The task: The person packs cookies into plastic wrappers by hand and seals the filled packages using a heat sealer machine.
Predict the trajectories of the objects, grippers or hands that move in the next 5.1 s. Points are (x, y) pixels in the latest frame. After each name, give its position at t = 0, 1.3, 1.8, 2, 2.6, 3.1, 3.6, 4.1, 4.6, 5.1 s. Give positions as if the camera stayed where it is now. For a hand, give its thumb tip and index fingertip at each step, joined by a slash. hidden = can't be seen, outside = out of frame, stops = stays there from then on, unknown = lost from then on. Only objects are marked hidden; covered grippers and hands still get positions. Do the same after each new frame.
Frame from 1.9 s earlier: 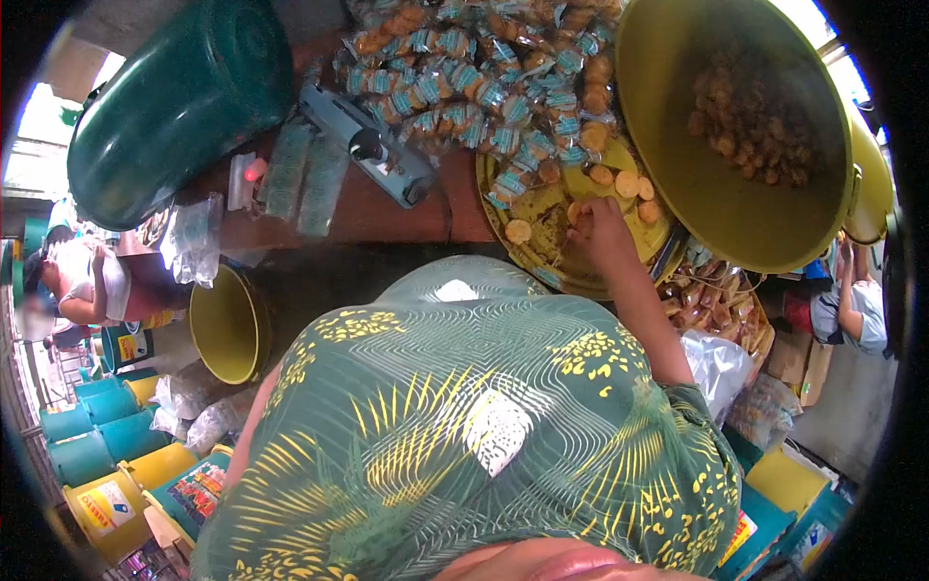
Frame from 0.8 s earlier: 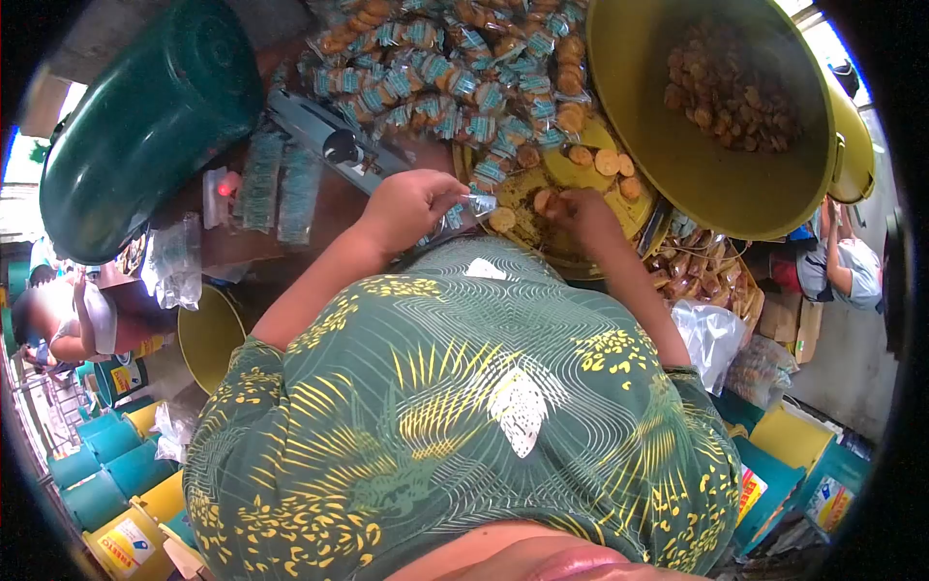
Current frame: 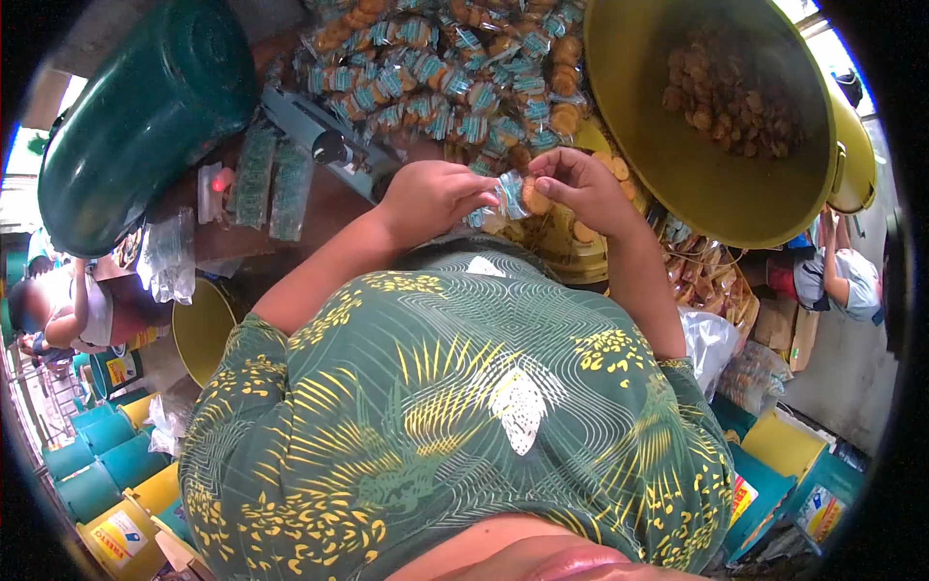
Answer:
clear cookie wrapper with teal print: (498, 200) (505, 204) (506, 198) (509, 203) (497, 191) (497, 197) (496, 187) (485, 188) (477, 194) (453, 172)
blue heat sealer: (330, 141) (330, 141) (330, 141) (330, 141) (330, 141) (330, 141) (330, 141) (330, 141) (330, 141) (417, 102)
round cookie: hidden (603, 168) (559, 164) (519, 197) hidden hidden hidden hidden hidden hidden
left hand: (492, 207)/(494, 187) (517, 237)/(524, 195) (507, 233)/(514, 199) (514, 235)/(520, 203) (506, 223)/(509, 195) (516, 220)/(524, 193) (507, 221)/(513, 193) (500, 215)/(513, 183) (473, 222)/(498, 194) (467, 168)/(463, 153)
right hand: (536, 184)/(530, 170) (537, 175)/(539, 168) (562, 172)/(567, 161) (523, 191)/(526, 181) (580, 172)/(588, 163) (524, 171)/(531, 166) (572, 159)/(575, 144) (517, 152)/(523, 148) (506, 157)/(508, 110) (497, 124)/(493, 86)

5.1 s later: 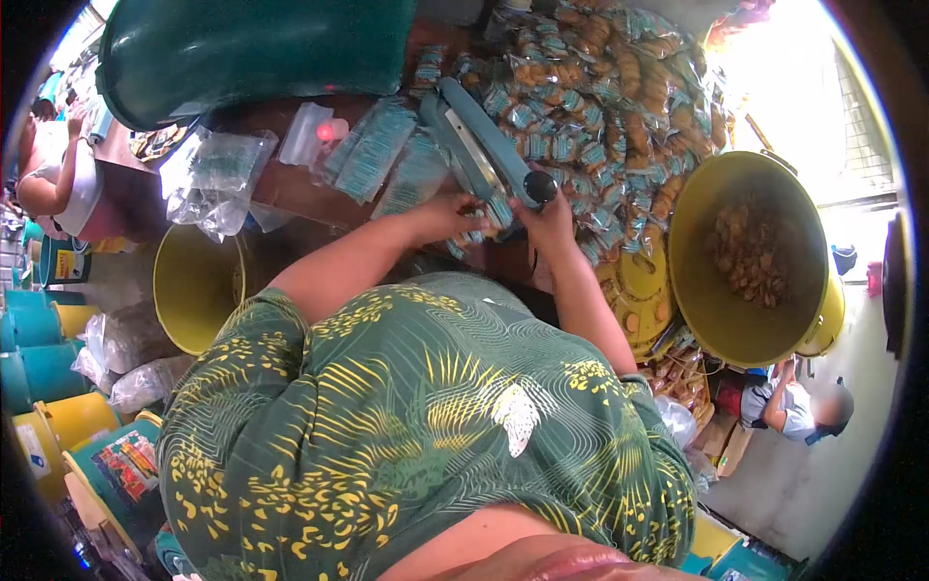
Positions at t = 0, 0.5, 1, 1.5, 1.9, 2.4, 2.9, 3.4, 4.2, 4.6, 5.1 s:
clear cookie wrapper with teal print: (475, 224) (480, 214) (488, 205) (467, 230) hidden hidden hidden hidden hidden hidden hidden
clear cookie wrapper with teal print: hidden hidden hidden hidden hidden hidden hidden (384, 145) (384, 145) (379, 150) (585, 307)
blue heat sealer: (480, 153) (508, 173) (511, 164) (488, 177) stops
left hand: (492, 225)/(486, 212) (492, 207)/(490, 201) (511, 183)/(509, 187) (480, 233)/(484, 211) (468, 96)/(468, 77) (387, 187)/(385, 165) (402, 191)/(404, 156) (406, 203)/(411, 166) (406, 206)/(405, 198) (384, 176)/(381, 168) (543, 308)/(569, 304)
right hand: (527, 199)/(539, 167) (573, 201)/(580, 165) (568, 201)/(561, 170) (563, 244)/(566, 225) (537, 336)/(537, 321) (528, 367)/(531, 359) (462, 395)/(466, 389) (477, 342)/(481, 339) (514, 342)/(516, 346) (551, 387)/(557, 391) (595, 314)/(616, 269)

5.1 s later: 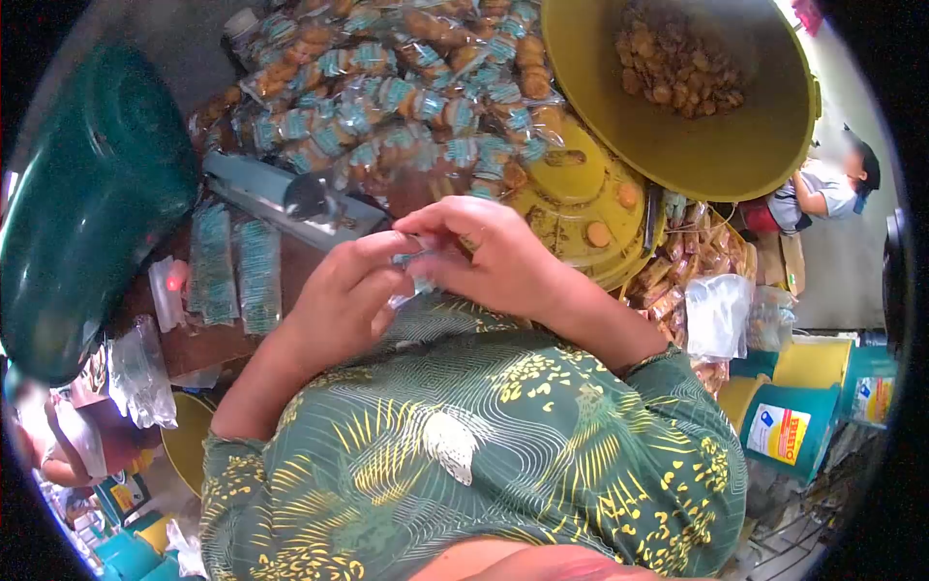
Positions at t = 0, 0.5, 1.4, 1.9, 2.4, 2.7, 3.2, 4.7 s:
clear cookie wrapper with teal print: (414, 272) (518, 250) (473, 258) (476, 232) (446, 222) (475, 199) (470, 229) (463, 232)
handful of round cookies: hidden hidden hidden hidden (658, 76) (587, 121) (570, 158) hidden
left hand: (387, 295)/(394, 281) (507, 254)/(492, 245) (472, 269)/(470, 233) (482, 278)/(488, 255) (458, 257)/(463, 223) (485, 230)/(489, 197) (476, 265)/(486, 236) (458, 270)/(473, 229)
right hand: (412, 280)/(403, 213) (557, 230)/(563, 225) (493, 247)/(495, 230) (530, 172)/(534, 138) (639, 60)/(651, 57) (600, 116)/(604, 94) (580, 200)/(579, 170) (527, 231)/(525, 200)

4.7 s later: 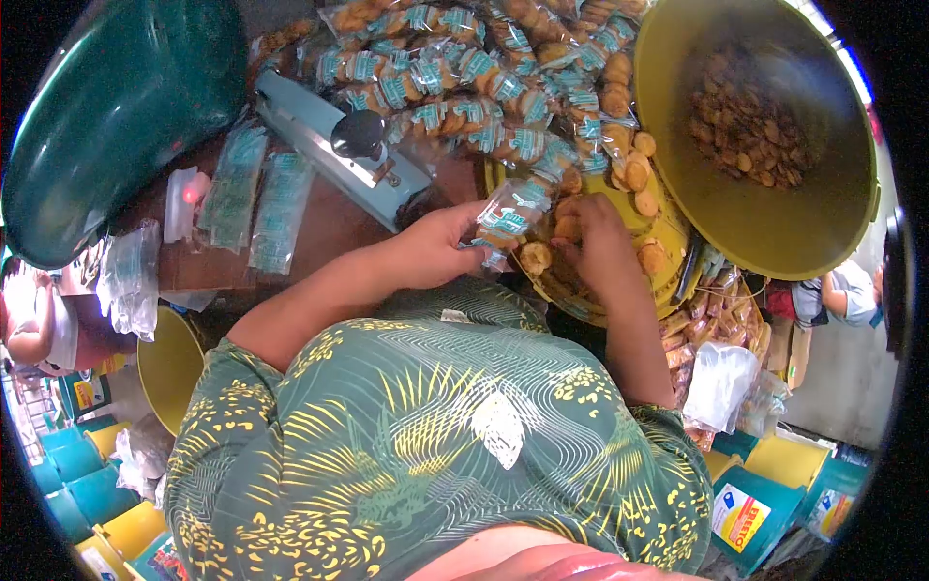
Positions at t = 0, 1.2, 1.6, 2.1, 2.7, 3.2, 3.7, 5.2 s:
clear cookie wrapper with teal print: (507, 219) (501, 240) (513, 235) (510, 247) (512, 224) (508, 227) (512, 235) (462, 238)
small stack of round cookies: (568, 221) (546, 227) (530, 217) hidden hidden hidden hidden hidden
left hand: (490, 257)/(517, 219) (492, 260)/(502, 232) (506, 278)/(517, 235) (512, 284)/(526, 235) (511, 273)/(521, 232) (511, 271)/(518, 229) (519, 277)/(530, 235) (454, 287)/(474, 220)
right hand: (567, 240)/(574, 208) (558, 241)/(549, 209) (540, 213)/(539, 205) (529, 229)/(542, 216) (583, 248)/(597, 227) (578, 242)/(591, 219) (534, 216)/(538, 204) (486, 182)/(496, 120)

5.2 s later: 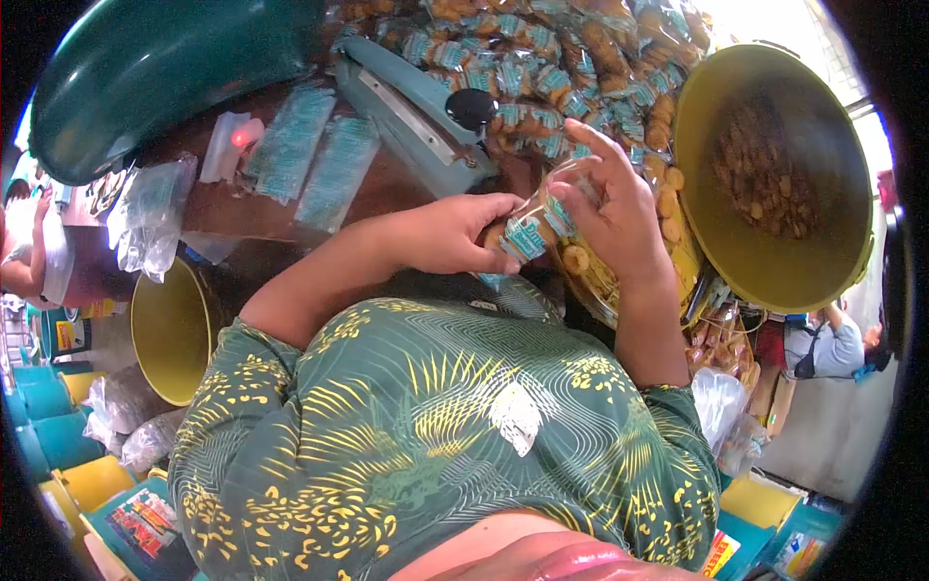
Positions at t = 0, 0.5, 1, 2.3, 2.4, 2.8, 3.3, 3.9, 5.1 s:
clear cookie wrapper with teal print: (534, 225) (491, 210) (390, 158) (392, 223) (403, 37) hidden hidden hidden hidden
clear cookie wrapper with teal print: hidden hidden hidden hidden (291, 129) (291, 129) (291, 129) (289, 134) (528, 229)
left hand: (519, 268)/(537, 215) (402, 154)/(461, 168) (385, 152)/(397, 137) (374, 224)/(393, 185) (352, 36)/(365, 15) (313, 131)/(301, 124) (327, 142)/(317, 141) (318, 141)/(298, 114) (508, 232)/(500, 233)
right hand: (569, 180)/(584, 131) (508, 167)/(542, 96) (491, 74)/(477, 36) (511, 186)/(511, 149) (539, 220)/(543, 183) (649, 246)/(655, 225) (641, 233)/(652, 213) (645, 192)/(657, 191) (557, 229)/(566, 232)

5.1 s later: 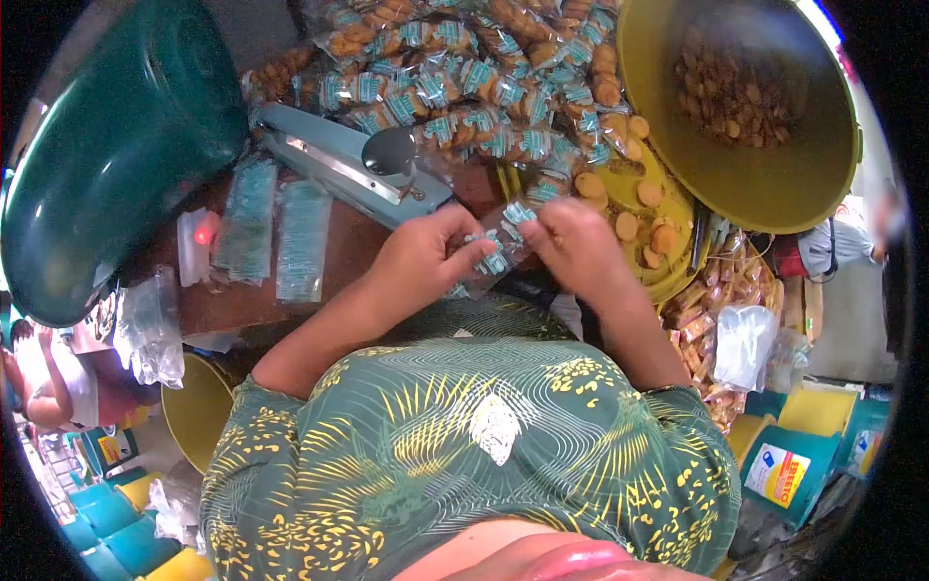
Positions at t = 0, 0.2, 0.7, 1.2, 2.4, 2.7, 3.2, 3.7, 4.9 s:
clear cookie wrapper with teal print: (498, 244) (504, 247) (522, 238) (516, 246) (531, 226) (537, 230) (536, 230) (542, 221) (531, 269)
small stack of round cookies: (591, 187) (587, 186) (605, 199) (522, 235) hidden hidden hidden hidden hidden
round cookie: hidden hidden hidden (656, 194) (647, 180) (606, 175) hidden hidden hidden
left hand: (482, 250)/(475, 251) (489, 234)/(490, 228) (503, 241)/(509, 217) (531, 280)/(531, 241) (533, 271)/(541, 229) (540, 269)/(546, 226) (551, 264)/(550, 223) (540, 273)/(545, 230) (361, 226)/(431, 200)
right hand: (530, 229)/(542, 227) (591, 189)/(590, 174) (614, 208)/(615, 189) (527, 233)/(536, 220) (649, 173)/(653, 165) (616, 177)/(619, 171) (552, 210)/(561, 194) (637, 156)/(641, 147) (495, 183)/(514, 96)

